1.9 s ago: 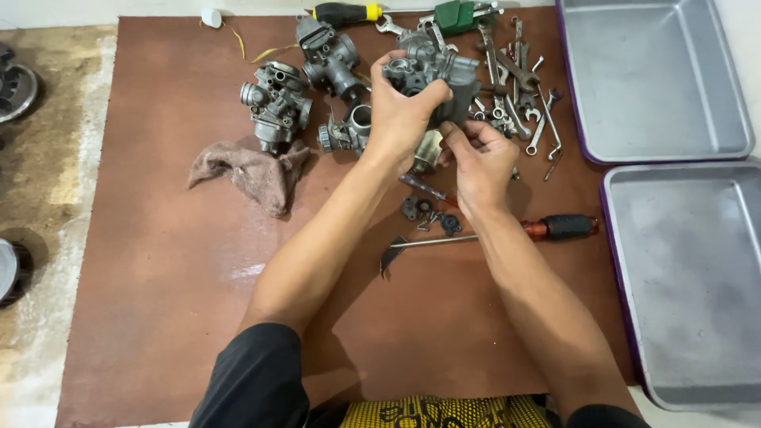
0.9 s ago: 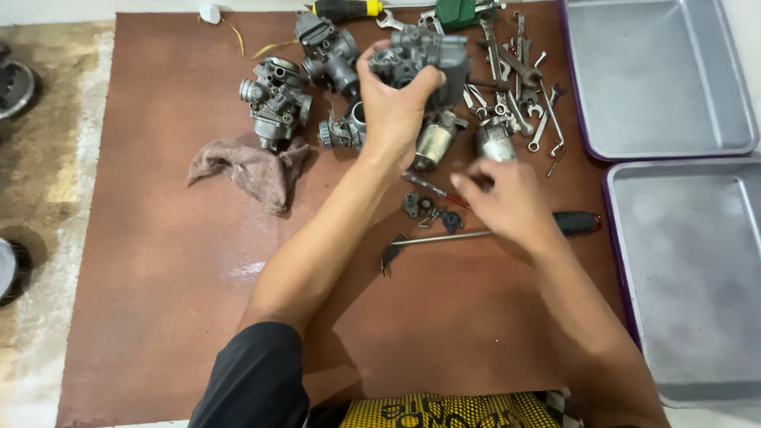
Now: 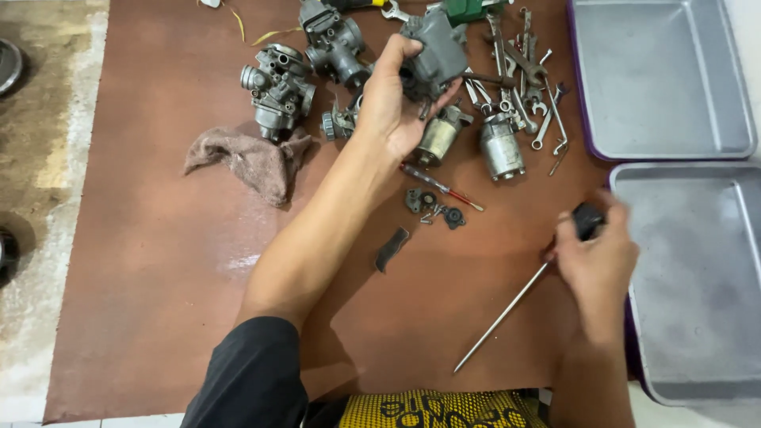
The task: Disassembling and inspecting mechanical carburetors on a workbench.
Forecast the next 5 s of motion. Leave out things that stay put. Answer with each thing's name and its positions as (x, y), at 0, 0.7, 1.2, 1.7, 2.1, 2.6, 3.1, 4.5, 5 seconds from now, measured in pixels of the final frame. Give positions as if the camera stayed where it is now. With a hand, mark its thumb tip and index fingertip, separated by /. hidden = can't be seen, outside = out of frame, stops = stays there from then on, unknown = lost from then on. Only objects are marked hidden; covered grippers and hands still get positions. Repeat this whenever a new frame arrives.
grey carburetor body: (419, 69) (419, 71) (423, 76) (421, 76) (421, 76) (419, 80) stops
long screwdriver with red and black handle: (537, 276) (639, 51) (586, 29) (538, 10) (526, 11) (509, 6) (494, 14) (498, 16) hidden
left hand: (413, 45)/(427, 40) (406, 46)/(430, 49) (413, 48)/(434, 56) (411, 50)/(429, 56) (412, 50)/(431, 57) (409, 51)/(428, 61) (407, 53)/(429, 61) (413, 53)/(438, 66) (412, 55)/(438, 67)
right hand: (571, 219)/(600, 194) outside unknown

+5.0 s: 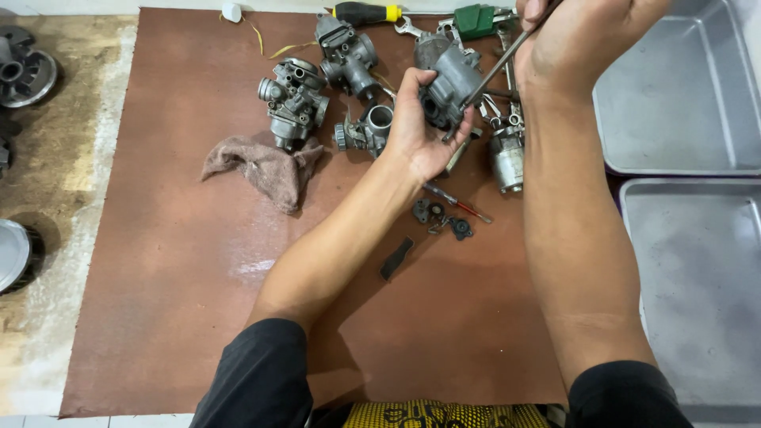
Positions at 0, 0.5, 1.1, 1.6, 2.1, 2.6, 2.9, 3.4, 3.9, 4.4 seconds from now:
long screwdriver with red and black handle: hidden hidden (503, 241) (464, 253) (456, 247) stops
left hand: (429, 74)/(454, 85) (426, 73)/(450, 85) (419, 65)/(443, 73) (426, 73)/(448, 78) (429, 80)/(452, 85) (429, 77)/(450, 84) (426, 76)/(447, 82) (427, 78)/(451, 80) (431, 80)/(453, 82) (435, 83)/(461, 84)

